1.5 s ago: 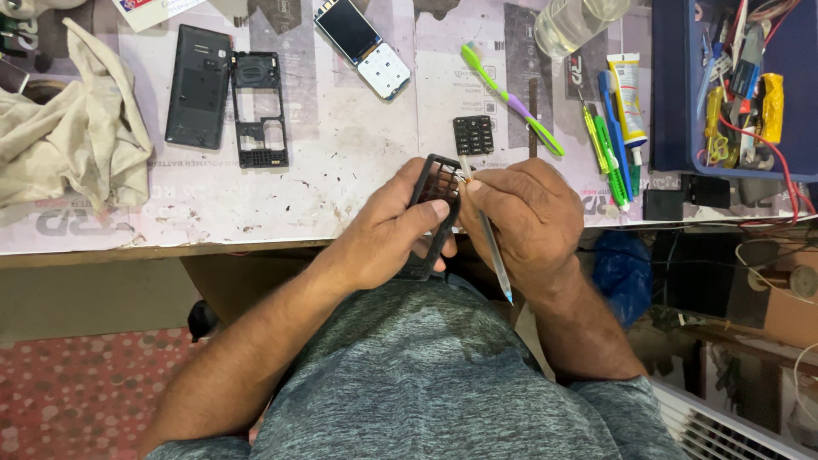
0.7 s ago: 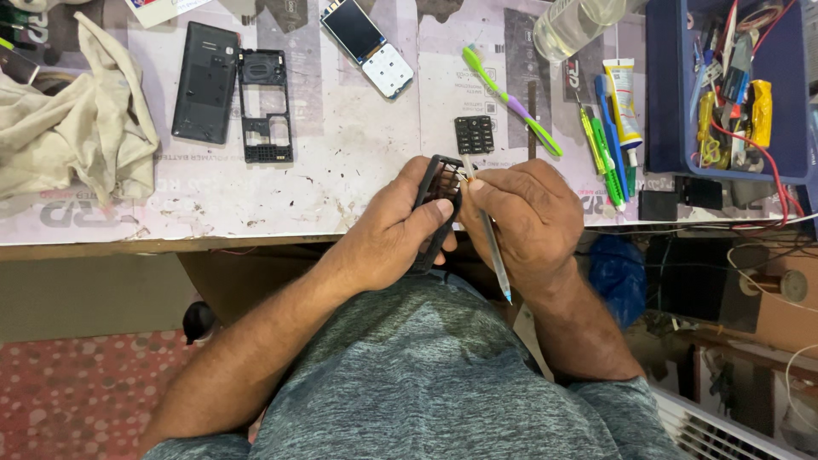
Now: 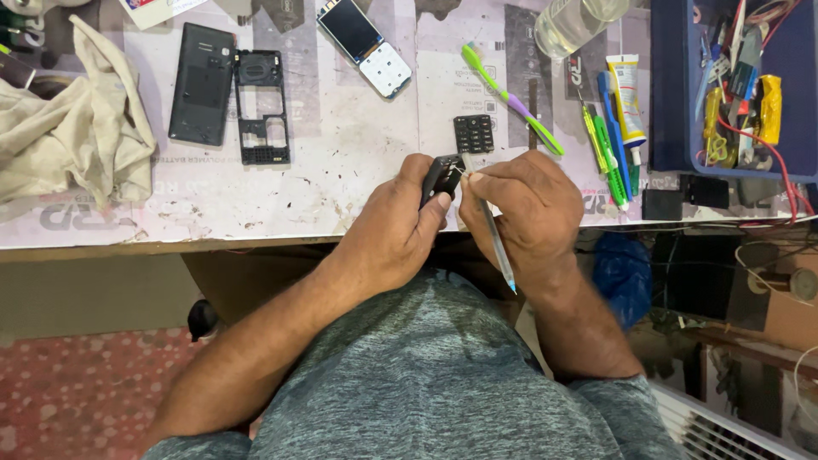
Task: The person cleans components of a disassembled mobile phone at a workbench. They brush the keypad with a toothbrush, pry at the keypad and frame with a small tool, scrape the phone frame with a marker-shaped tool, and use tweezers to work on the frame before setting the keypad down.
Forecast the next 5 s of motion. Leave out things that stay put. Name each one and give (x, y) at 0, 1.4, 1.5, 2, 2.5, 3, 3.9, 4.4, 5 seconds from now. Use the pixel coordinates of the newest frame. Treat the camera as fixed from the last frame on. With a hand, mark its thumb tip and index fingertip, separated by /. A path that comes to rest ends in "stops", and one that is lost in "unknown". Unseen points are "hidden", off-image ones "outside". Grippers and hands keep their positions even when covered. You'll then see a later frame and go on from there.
black phone front frame with keypad grid: (438, 198) (438, 170) (440, 175) (439, 181) (437, 194) (431, 201) (434, 207) stops
clear pen-shaped tool with blue tip: (493, 234) (488, 202) (489, 204) (500, 202) (491, 230) (520, 225) (505, 210) (507, 215) (506, 219)
left hand: (445, 196)/(436, 178) (435, 177)/(427, 162) (436, 182)/(434, 167) (440, 174)/(435, 174) (442, 181)/(438, 180) (432, 172)/(439, 168) (440, 179)/(452, 178) stops
right hand: (460, 185)/(476, 183) (461, 168)/(478, 162) (463, 166)/(478, 162) (467, 168)/(487, 167) (463, 169)/(479, 172) (472, 178)/(496, 182) (465, 172)/(487, 173) stops

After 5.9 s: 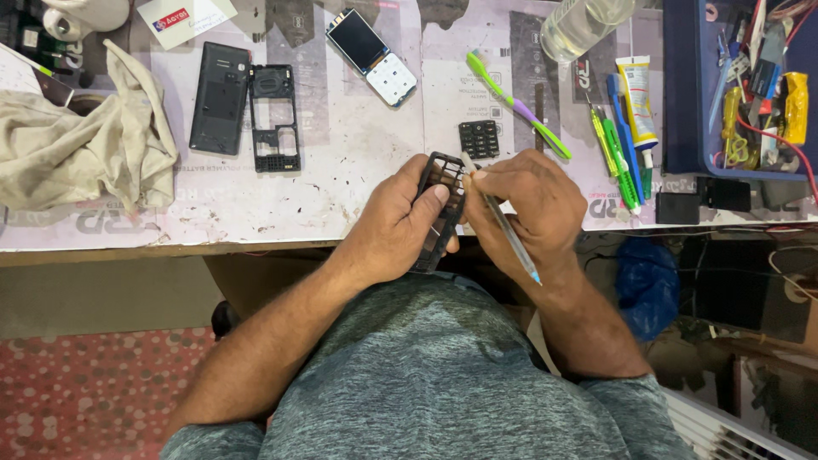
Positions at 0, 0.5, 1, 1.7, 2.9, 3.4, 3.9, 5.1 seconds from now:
left hand: (442, 187)/(454, 184) (445, 186)/(452, 186) (450, 184)/(457, 184) (446, 182)/(452, 181) (446, 185)/(439, 192) (449, 191)/(443, 198) (447, 189)/(441, 196) (450, 188)/(445, 183)

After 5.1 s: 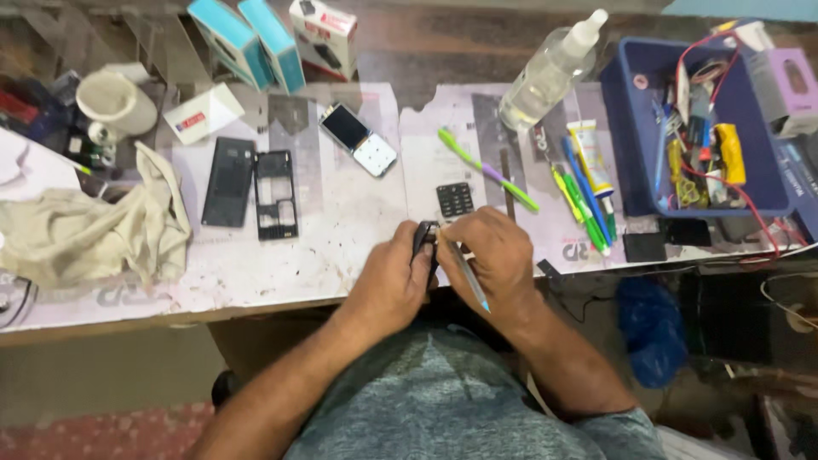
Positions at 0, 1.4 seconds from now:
black phone front frame with keypad grid: (426, 253) (356, 244)
clear pen-shaped tool with blue tip: (465, 271) (572, 262)
left hand: (430, 243)/(425, 239) (364, 226)/(369, 217)
right hand: (439, 236)/(452, 235) (520, 236)/(527, 231)

